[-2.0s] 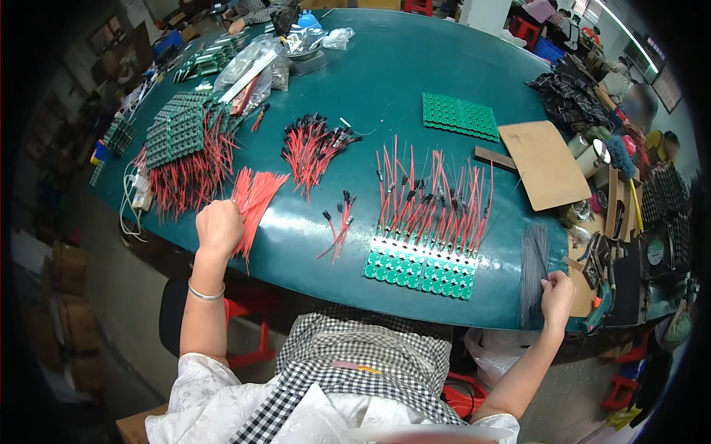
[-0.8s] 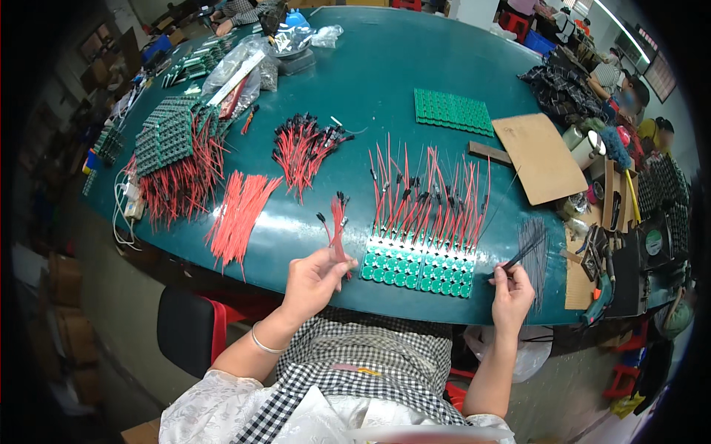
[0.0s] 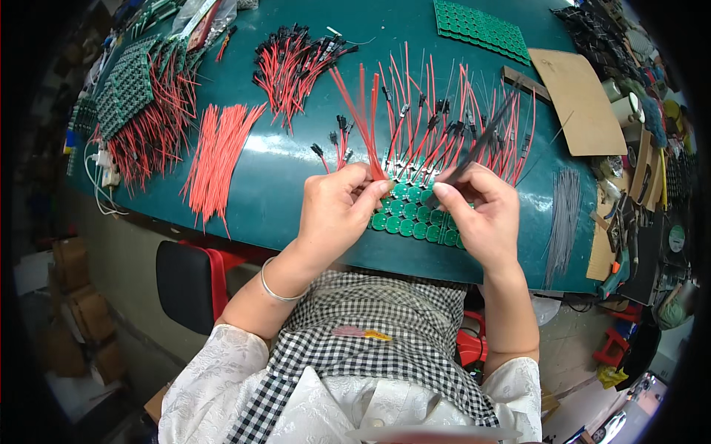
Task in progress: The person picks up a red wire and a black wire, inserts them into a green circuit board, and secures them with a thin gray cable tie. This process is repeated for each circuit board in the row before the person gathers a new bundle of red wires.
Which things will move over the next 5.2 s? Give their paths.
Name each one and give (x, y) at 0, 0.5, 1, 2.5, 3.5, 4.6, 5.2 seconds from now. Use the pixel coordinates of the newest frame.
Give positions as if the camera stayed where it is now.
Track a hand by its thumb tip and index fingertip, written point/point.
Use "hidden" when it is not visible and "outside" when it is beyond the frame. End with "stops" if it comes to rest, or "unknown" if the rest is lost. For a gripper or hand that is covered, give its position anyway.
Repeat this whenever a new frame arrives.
bunch of red wires: (366, 129) (364, 137) (367, 143) (406, 139) (401, 144) (416, 140) (404, 136)
bunch of dark gray wires: (479, 145) (464, 158) (458, 160) (437, 145) (446, 137) (493, 171) (487, 172)
left hand: (387, 182)/(383, 187) (386, 184)/(372, 194) (388, 188)/(383, 186) (398, 194)/(399, 186) (401, 189)/(397, 186) (400, 192)/(402, 181) (410, 192)/(410, 187)
right hand: (438, 186)/(443, 187) (416, 188)/(418, 181) (416, 188)/(419, 181) (415, 181)/(418, 174) (420, 192)/(421, 164) (443, 193)/(445, 185) (439, 191)/(442, 183)

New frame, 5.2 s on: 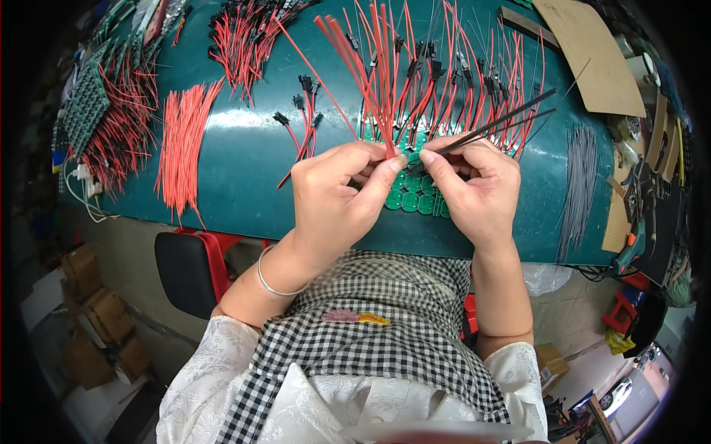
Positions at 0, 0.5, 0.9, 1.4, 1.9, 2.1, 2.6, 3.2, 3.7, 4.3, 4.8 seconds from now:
bunch of red wires: (380, 91) (386, 90) (409, 97) (416, 97) (391, 92) (403, 89) (411, 98) (422, 98) (433, 100) (435, 104) (430, 99)
bunch of dark gray wires: (489, 129) (446, 98) (517, 141) (517, 138) (510, 137) (510, 135) (484, 130) (522, 149) (512, 145) (521, 144) (544, 168)
left hand: (393, 158)/(393, 151) (401, 158)/(393, 154) (405, 159)/(397, 153) (397, 157)/(398, 144) (407, 160)/(409, 152) (412, 157)/(414, 150) (417, 160)/(415, 152) (413, 159)/(415, 141) (433, 164)/(431, 156) stops
right hand: (430, 154)/(433, 144) (422, 157)/(422, 126) (454, 160)/(458, 153) (452, 161)/(453, 154) (449, 161)/(451, 154) (449, 160)/(452, 155) (455, 160)/(461, 136) (463, 165)/(466, 154) (458, 162)/(461, 155) (475, 172)/(480, 156) (482, 174)/(487, 163)

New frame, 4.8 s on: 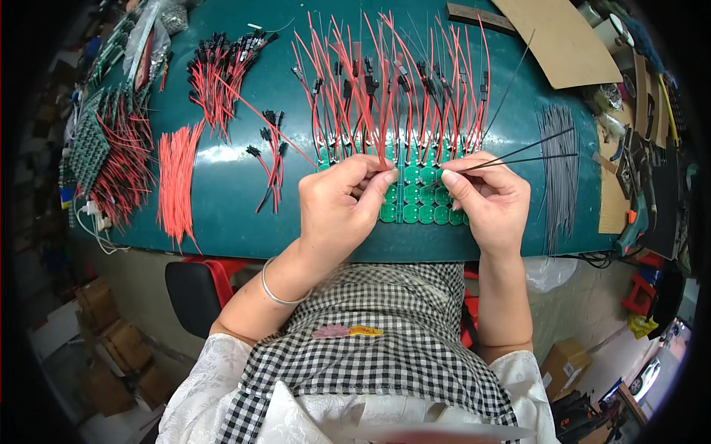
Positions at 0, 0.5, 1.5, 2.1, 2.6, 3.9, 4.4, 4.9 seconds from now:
bunch of red wires: (381, 113) (364, 114) (385, 109) (346, 122) (377, 108) (385, 121) (393, 120) (402, 112)
bunch of dark gray wires: (509, 159) (507, 161) (507, 170) (507, 166) (497, 171) (460, 160) (462, 144) (483, 126)
left hand: (389, 171)/(386, 168) (386, 173)/(386, 164) (386, 175)/(388, 155) (394, 178)/(394, 169) (410, 175)/(407, 170) (411, 174)/(407, 172) (414, 175)/(407, 174) (411, 177)/(408, 165)
right hand: (444, 176)/(448, 164) (443, 178)/(447, 166) (442, 177)/(445, 166) (446, 176)/(448, 166) (442, 177)/(443, 169) (437, 172)/(438, 162) (448, 177)/(448, 166) (454, 164)/(457, 165)

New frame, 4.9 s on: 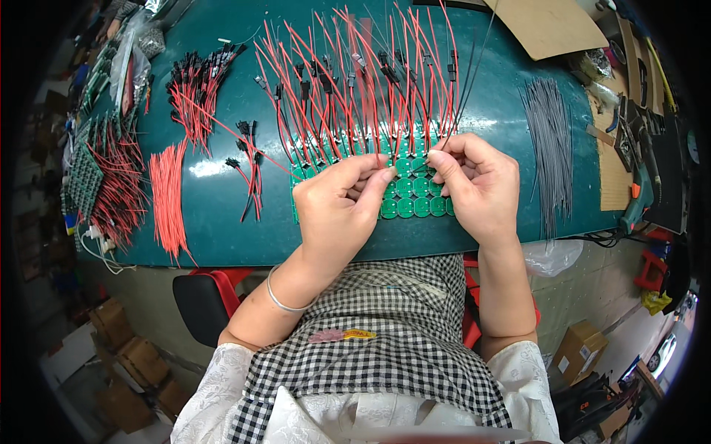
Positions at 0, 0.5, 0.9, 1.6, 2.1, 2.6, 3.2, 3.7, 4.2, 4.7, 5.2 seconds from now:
bunch of red wires: (371, 105) (349, 108) (349, 114) (347, 119) (378, 110) (345, 106) (403, 105) (405, 104) (407, 106) (409, 104) hidden
bunch of dark gray wires: hidden hidden hidden hidden (601, 142) (519, 139) (489, 110) (485, 111) (485, 110) (485, 109) (480, 101)
left hand: (388, 170)/(383, 159) (403, 165)/(399, 162) (402, 166)/(398, 165) (403, 166)/(397, 167) (401, 167)/(395, 156) (412, 164)/(409, 161) (418, 164)/(413, 162) (418, 163)/(414, 160) (420, 165)/(414, 161) (424, 166)/(418, 159) (233, 187)/(223, 176)
right hand: (433, 152)/(436, 153) (429, 155)/(435, 152) (439, 150)/(441, 138) (562, 175)/(570, 164) (579, 169)/(577, 156) (489, 157)/(488, 157) (440, 159)/(444, 155) (438, 159)/(442, 154) (437, 157)/(445, 157) (440, 157)/(444, 153) (451, 157)/(449, 141)

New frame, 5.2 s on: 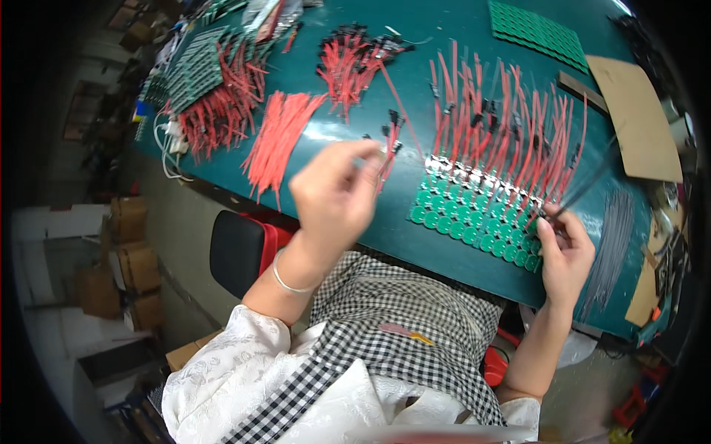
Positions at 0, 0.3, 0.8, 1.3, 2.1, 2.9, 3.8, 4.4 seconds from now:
bunch of dark gray wires: (581, 189) (609, 207) (597, 226) (598, 224) (566, 193) (594, 224) (596, 229) (586, 220)
bunch of red wires: hidden hidden hidden (264, 134) (417, 190) (537, 163) (548, 168) (550, 169)
left hand: (375, 159)/(374, 145) (283, 151)/(266, 152) (267, 143)/(256, 147) (263, 140)/(254, 144) (434, 229)/(440, 225) (536, 218)/(535, 216) (529, 218)/(533, 207) (542, 222)/(541, 217)
right hand: (543, 222)/(547, 209) (555, 221)/(557, 212) (552, 221)/(552, 217) (550, 224)/(549, 224) (555, 222)/(558, 217) (558, 228)/(559, 228) (558, 228)/(560, 227) (552, 227)/(553, 226)

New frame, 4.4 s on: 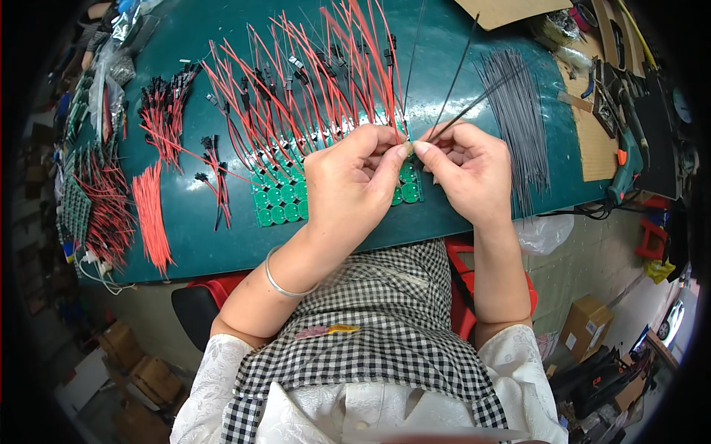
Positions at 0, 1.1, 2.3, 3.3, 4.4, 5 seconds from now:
bunch of dark gray wires: (462, 111) (475, 99) hidden hidden hidden hidden
bunch of red wires: (378, 87) (399, 101) hidden hidden hidden hidden
red and black connector lead: hidden hidden hidden (286, 217) (320, 160) (308, 166)
red and black connector lead: hidden hidden hidden hidden (225, 161) (192, 182)
left hand: (403, 147)/(399, 142) (405, 153)/(403, 142) (156, 248)/(151, 244) (271, 244)/(268, 244) (226, 176)/(220, 181) (200, 206)/(207, 194)
right hand: (422, 143)/(426, 141) (460, 143)/(463, 115) (417, 138)/(426, 132) (299, 243)/(296, 233) (300, 176)/(311, 181) (297, 176)/(295, 174)

